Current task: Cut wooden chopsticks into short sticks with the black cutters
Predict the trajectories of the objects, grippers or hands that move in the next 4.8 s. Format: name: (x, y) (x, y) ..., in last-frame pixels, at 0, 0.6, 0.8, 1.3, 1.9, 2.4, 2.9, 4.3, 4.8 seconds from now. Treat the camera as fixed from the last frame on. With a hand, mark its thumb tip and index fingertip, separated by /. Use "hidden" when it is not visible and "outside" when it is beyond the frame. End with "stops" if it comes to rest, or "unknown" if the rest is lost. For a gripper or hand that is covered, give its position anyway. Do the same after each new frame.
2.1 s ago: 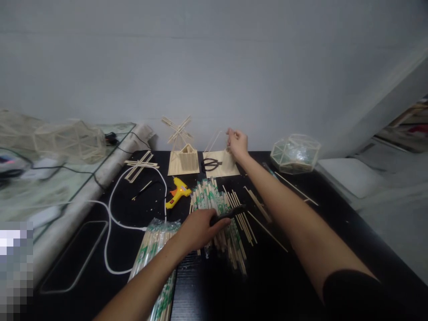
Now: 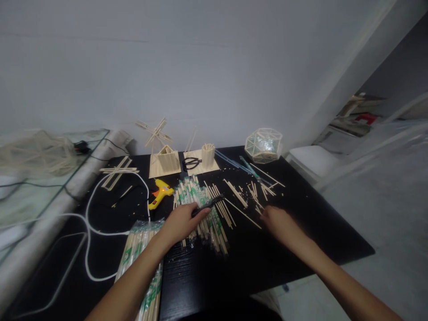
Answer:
few short wooden sticks: (259, 210) (261, 206) (261, 208) (235, 151) (211, 142) hidden hidden hidden hidden
right hand: (263, 215)/(264, 223) (268, 208)/(267, 214) (273, 211)/(268, 216) (240, 152)/(239, 159) (212, 142)/(211, 139) (264, 188)/(266, 186) (264, 191)/(264, 191) (249, 193)/(254, 193) (256, 193)/(254, 193)

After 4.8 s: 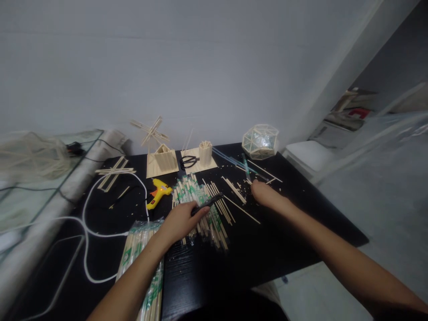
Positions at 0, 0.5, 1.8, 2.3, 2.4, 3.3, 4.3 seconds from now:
bunch of short wooden sticks: (251, 185) (264, 183) (207, 143) stops
right hand: (254, 189)/(252, 190) (260, 182)/(265, 191) (207, 140)/(208, 137) (203, 145)/(205, 141) (204, 145)/(205, 141) (214, 142)/(213, 140) (212, 132)/(211, 133)

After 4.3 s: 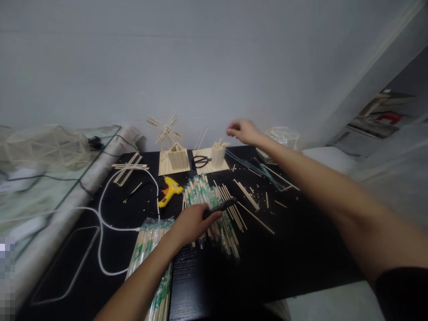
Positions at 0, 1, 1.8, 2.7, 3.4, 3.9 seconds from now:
short wooden stick: (233, 168) (232, 171) (260, 160) (222, 137) hidden hidden
right hand: (227, 132)/(226, 134) (234, 172)/(232, 168) (258, 165)/(257, 164) (221, 134)/(222, 135) (221, 138)/(222, 140) (212, 148)/(223, 131)

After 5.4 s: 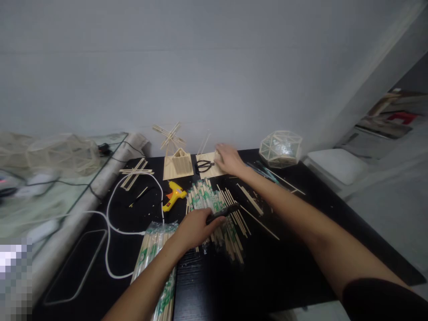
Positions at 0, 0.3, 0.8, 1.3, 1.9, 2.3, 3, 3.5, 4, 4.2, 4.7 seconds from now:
short wooden stick: (272, 206) (272, 206) (272, 206) (272, 206) (272, 206) (271, 200) (232, 147) (222, 147) hidden hidden hidden
right hand: (216, 158)/(216, 144) (216, 159)/(214, 146) (218, 158)/(215, 147) (220, 160)/(218, 143) (277, 212)/(272, 210) (276, 207)/(273, 210) (237, 150)/(235, 153) (222, 148)/(221, 149) (278, 177)/(276, 179) (293, 195)/(291, 195) (283, 190)/(277, 186)

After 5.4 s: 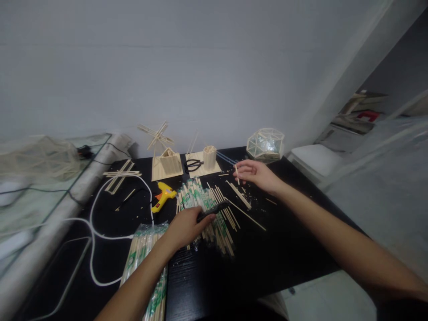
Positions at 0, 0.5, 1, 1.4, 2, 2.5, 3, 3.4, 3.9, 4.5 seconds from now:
short wooden stick: (237, 175) (210, 145) hidden hidden hidden hidden hidden hidden hidden hidden
long wooden chopstick: (270, 174) (270, 174) (270, 174) (270, 176) (265, 158) (260, 173) (244, 180) (248, 169) (251, 165) (259, 165)
teal utility knife: (258, 171) (258, 171) (258, 171) (258, 171) (258, 171) (258, 171) (258, 171) (258, 171) (258, 171) (250, 166)
right hand: (236, 174)/(233, 168) (209, 147)/(210, 146) (248, 161)/(251, 165) (282, 185)/(277, 182) (270, 175)/(267, 173) (273, 182)/(269, 182) (252, 190)/(247, 189) (260, 178)/(256, 177) (263, 174)/(259, 173) (258, 173)/(258, 171)

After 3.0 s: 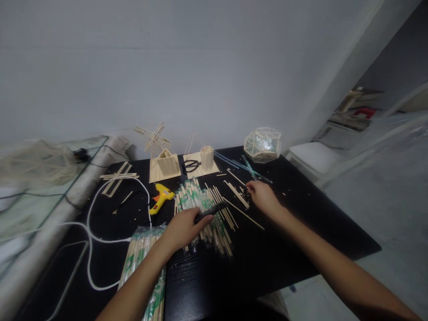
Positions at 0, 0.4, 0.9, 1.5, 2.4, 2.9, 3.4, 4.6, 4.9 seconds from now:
long wooden chopstick: (239, 180) (244, 169) (246, 165) (255, 165) stops
teal utility knife: (249, 168) (249, 168) (249, 168) (246, 165) (259, 171) stops
flat bundle of wooden sticks: (237, 195) (237, 195) (237, 195) (237, 195) (223, 178) (239, 177) (231, 196) (240, 198) (249, 188)
right hand: (250, 189)/(245, 188) (258, 177)/(253, 177) (260, 173)/(256, 172) (256, 172)/(256, 170) (226, 184)/(225, 182) (243, 183)/(243, 184) (236, 204)/(236, 204) (246, 204)/(246, 208) (254, 194)/(254, 196)

